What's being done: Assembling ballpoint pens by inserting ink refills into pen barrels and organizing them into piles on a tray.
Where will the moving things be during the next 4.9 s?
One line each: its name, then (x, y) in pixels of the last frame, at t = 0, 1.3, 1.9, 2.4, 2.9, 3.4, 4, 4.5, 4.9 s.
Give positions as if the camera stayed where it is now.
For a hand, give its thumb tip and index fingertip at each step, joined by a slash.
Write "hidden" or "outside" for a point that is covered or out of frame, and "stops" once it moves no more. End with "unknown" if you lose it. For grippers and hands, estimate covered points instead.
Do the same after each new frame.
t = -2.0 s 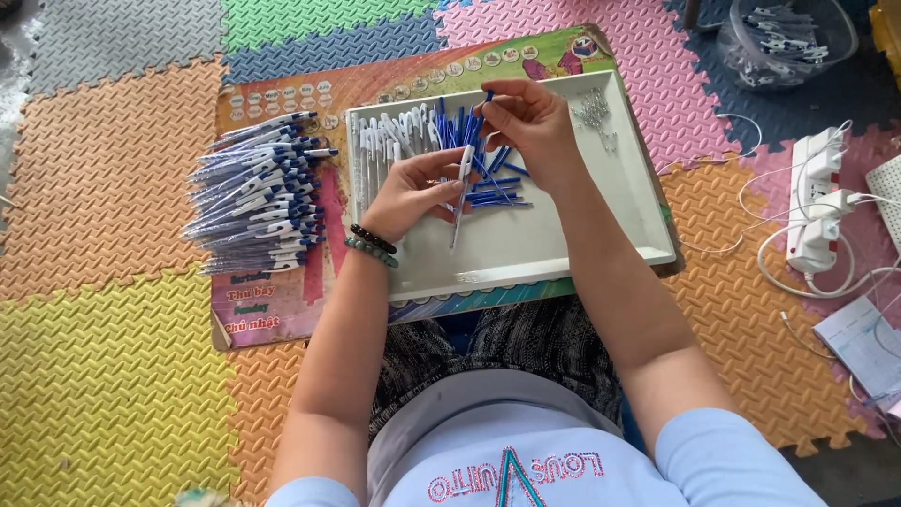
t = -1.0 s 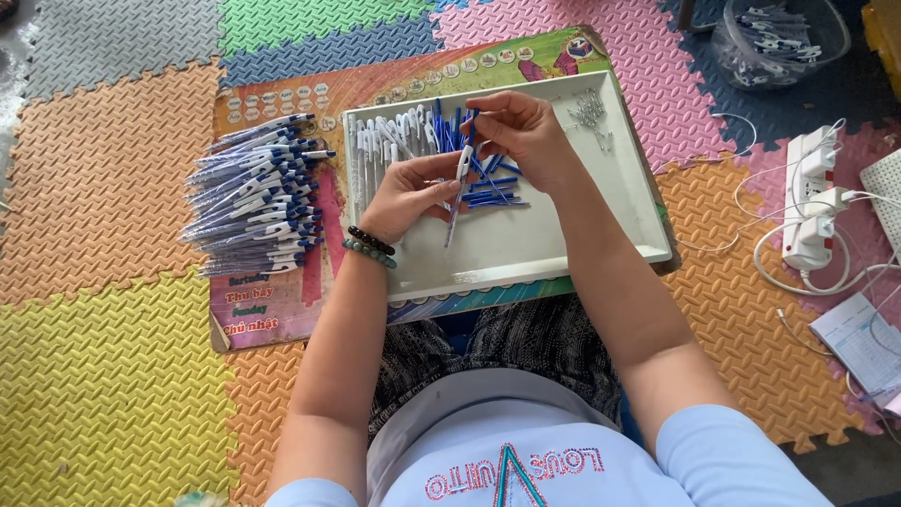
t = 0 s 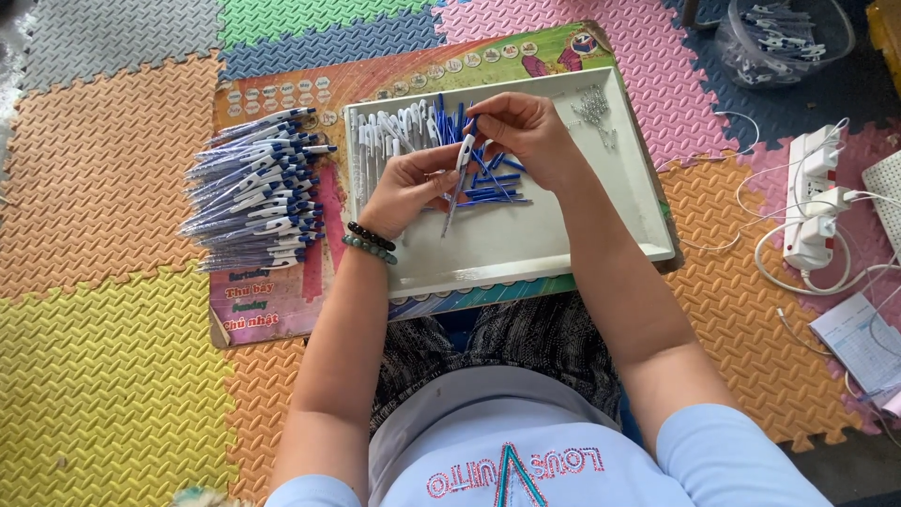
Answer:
clear pen barrel with white clip: (458, 183) (225, 168) (254, 275) stops
clear pen barrel with white clip: hidden hidden hidden hidden hidden (478, 176) (475, 180) (458, 168) (467, 184)
small metal spring: hidden hidden hidden (563, 126) (533, 118) (485, 118) (483, 125) hidden hidden
blue ink refill: hidden hidden hidden hidden hidden hidden hidden (478, 173) (500, 121)
left hand: (455, 178)/(461, 147) (247, 170)/(254, 157) (261, 289)/(277, 270) (395, 159)/(397, 151) (423, 154)/(400, 138) (475, 191)/(476, 161) (474, 194)/(472, 163) (458, 181)/(457, 154) (469, 196)/(471, 154)
right hand: (479, 123)/(470, 113) (498, 107)/(494, 98) (535, 108)/(533, 98) (571, 132)/(575, 124) (541, 125)/(530, 114) (490, 113)/(495, 102) (486, 123)/(487, 118) (476, 159)/(475, 150) (503, 117)/(509, 78)

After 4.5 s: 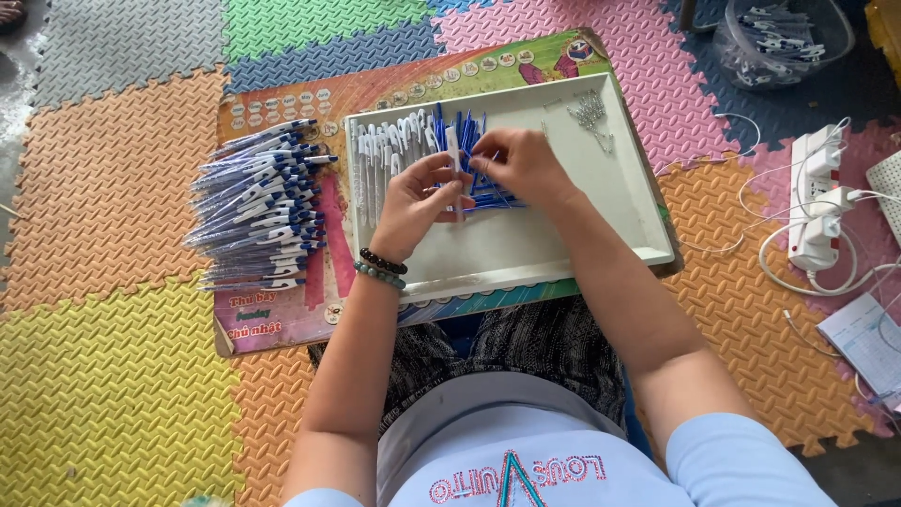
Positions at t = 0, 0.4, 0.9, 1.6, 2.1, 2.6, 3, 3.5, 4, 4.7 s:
clear pen barrel with white clip: (456, 172) (466, 187) (471, 199) (470, 199) (463, 187) (459, 182) (466, 194) (469, 199) stops
blue ink refill: (476, 176) (497, 124) (507, 110) (494, 121) hidden hidden hidden hidden hidden hidden
blue pen plunger: hidden hidden (496, 160) (496, 160) (496, 160) (505, 149) (505, 121) (499, 140) (492, 140) (488, 149)
left hand: (456, 185)/(454, 157) (467, 200)/(469, 158) (470, 210)/(479, 172) (469, 209)/(478, 171) (462, 193)/(463, 156) (459, 189)/(457, 152) (467, 206)/(475, 170) stops
right hand: (474, 162)/(473, 153) (500, 120)/(506, 80) (514, 98)/(534, 54) (494, 123)/(508, 69) (488, 123)/(479, 124) (511, 156)/(510, 147) (521, 107)/(517, 104) (510, 125)/(504, 123) (500, 136)/(500, 118) (495, 145)/(493, 137)

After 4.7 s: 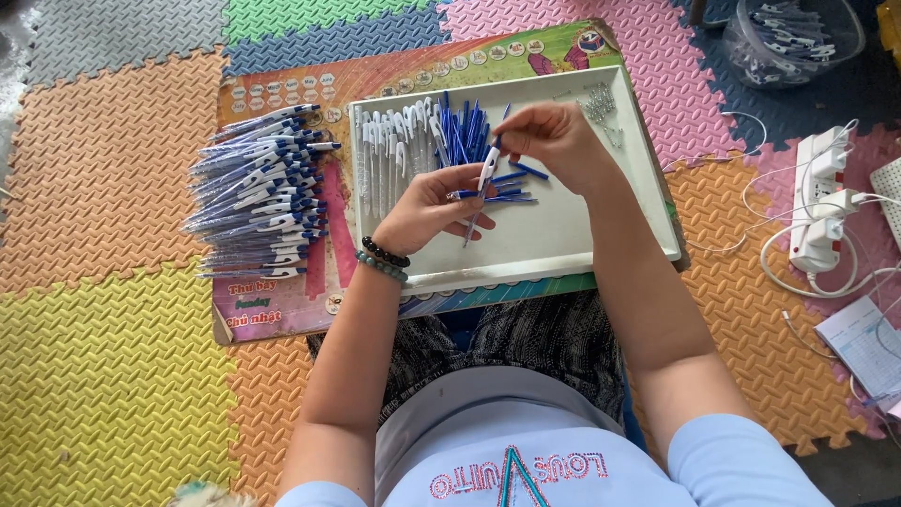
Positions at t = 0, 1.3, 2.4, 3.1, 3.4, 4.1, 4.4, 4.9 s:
clear pen barrel with white clip: (480, 194) (241, 191) hidden hidden hidden hidden hidden hidden
clear pen barrel with white clip: hidden hidden hidden (496, 171) (494, 172) (487, 175) (489, 176) (437, 132)
small metal spring: hidden hidden hidden (520, 108) (514, 120) (508, 125) (507, 128) hidden
left hand: (478, 204)/(486, 166) (259, 188)/(273, 173) (467, 180)/(444, 164) (492, 198)/(496, 166) (492, 202)/(497, 170) (488, 199)/(492, 177) (489, 202)/(492, 175) (446, 151)/(444, 127)
right hand: (503, 139)/(501, 130) (524, 114)/(527, 98) (560, 122)/(561, 120) (534, 102)/(538, 89) (520, 114)/(525, 104) (517, 112)/(521, 106) (515, 121)/(517, 115) (488, 177)/(490, 164)

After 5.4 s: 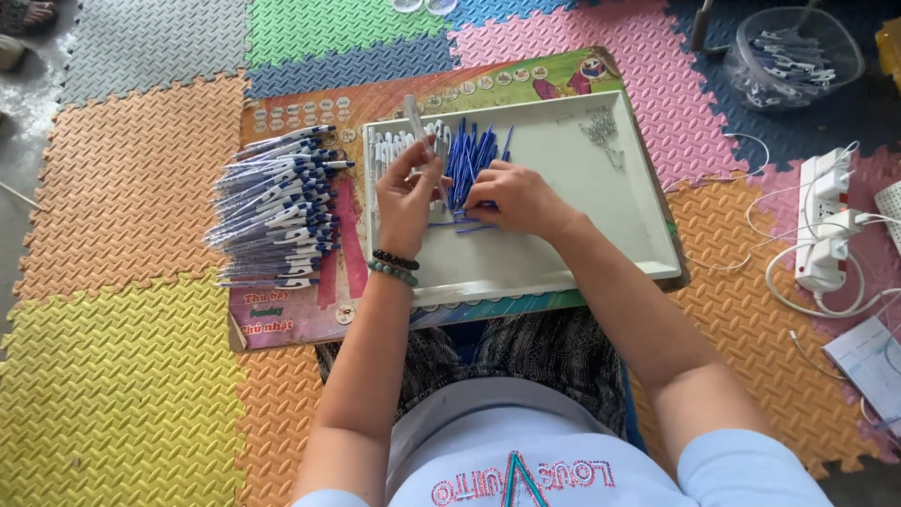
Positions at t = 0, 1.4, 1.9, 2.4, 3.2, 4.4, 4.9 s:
clear pen barrel with white clip: (425, 144) (487, 188) (449, 164) (461, 173) (491, 198) (486, 203) (481, 210)
blue ink refill: (469, 213) (494, 171) hidden hidden hidden hidden hidden
blue pen plunger: hidden hidden (501, 192) (487, 184) (520, 141) (508, 143) (502, 145)
left hand: (438, 160)/(430, 139) (485, 213)/(487, 180) (455, 179)/(450, 150) (469, 187)/(459, 161) (487, 220)/(491, 190) (484, 223)/(487, 194) (482, 230)/(482, 199)
right hand: (467, 216)/(474, 208) (510, 137)/(506, 129) (501, 192)/(504, 181) (496, 190)/(496, 182) (539, 118)/(534, 112) (513, 136)/(508, 122) (505, 137)/(499, 123)

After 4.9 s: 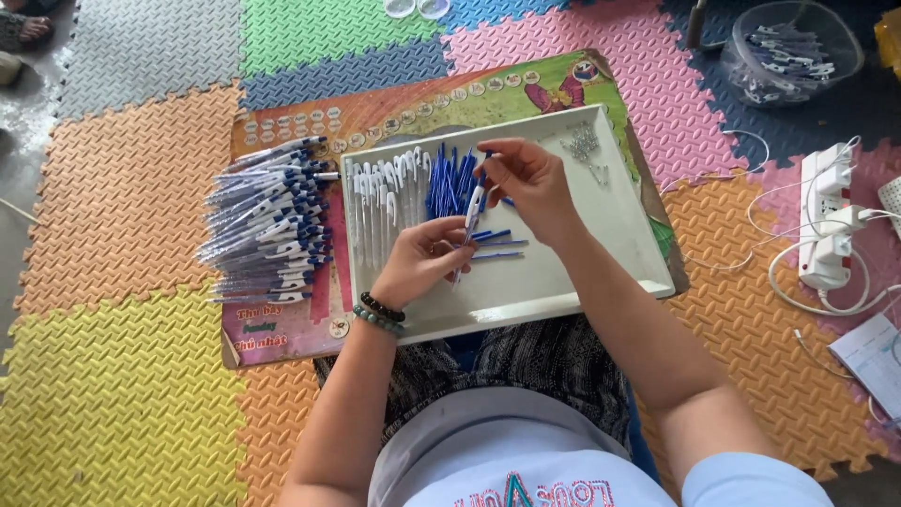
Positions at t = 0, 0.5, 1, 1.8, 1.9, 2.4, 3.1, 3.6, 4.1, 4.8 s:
clear pen barrel with white clip: (467, 232) (471, 190) (471, 197) (472, 200) (472, 200) (470, 202) (467, 196) (465, 199) (469, 194) (233, 258)
blue pen plunger: (484, 169) (494, 131) (494, 136) (497, 144) (497, 143) (495, 147) (490, 149) hidden hidden hidden
left hand: (468, 253)/(468, 221) (474, 218)/(476, 183) (472, 220)/(474, 186) (472, 224)/(475, 189) (472, 225)/(475, 190) (470, 223)/(472, 191) (466, 217)/(469, 185) (465, 218)/(467, 185) (469, 216)/(467, 185) (262, 256)/(259, 245)
right hand: (486, 162)/(480, 147) (492, 127)/(489, 106) (495, 131)/(491, 112) (500, 128)/(501, 119) (500, 129)/(501, 119) (489, 144)/(493, 137) (491, 144)/(486, 141) (490, 147)/(488, 150) (492, 145)/(491, 143) (499, 135)/(496, 137)

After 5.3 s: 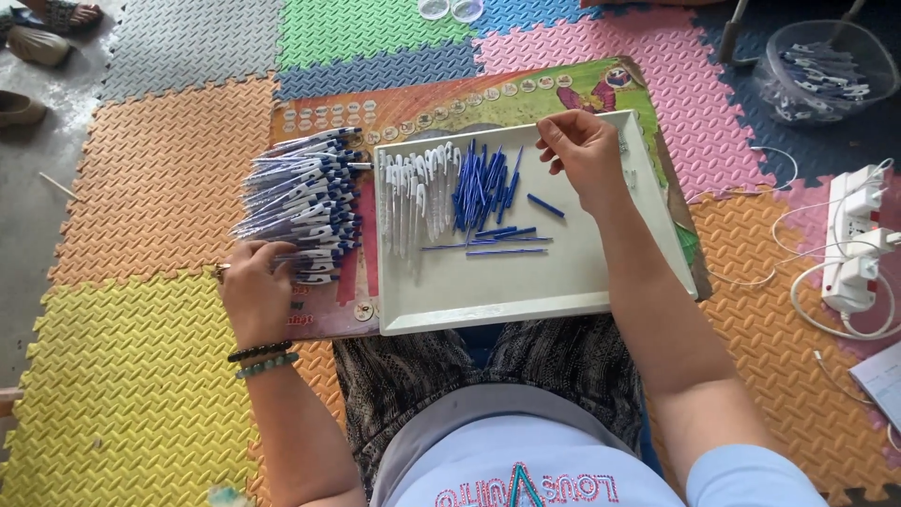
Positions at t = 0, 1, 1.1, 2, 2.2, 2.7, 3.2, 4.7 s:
clear pen barrel with white clip: hidden hidden hidden (482, 183) (490, 190) (499, 197) (498, 198) (467, 183)
small metal spring: hidden hidden hidden (585, 167) (561, 152) (513, 146) (512, 151) hidden
left hand: (288, 266)/(292, 250) (443, 206)/(427, 206) (444, 205)/(425, 207) (488, 207)/(486, 174) (493, 213)/(490, 172) (499, 221)/(503, 178) (495, 221)/(496, 178) (463, 204)/(457, 152)
right hand: (543, 120)/(541, 126) (616, 156)/(615, 152) (634, 153)/(633, 148) (590, 172)/(591, 160) (571, 161)/(564, 153) (513, 141)/(518, 132) (514, 156)/(519, 146) (519, 201)/(519, 182)

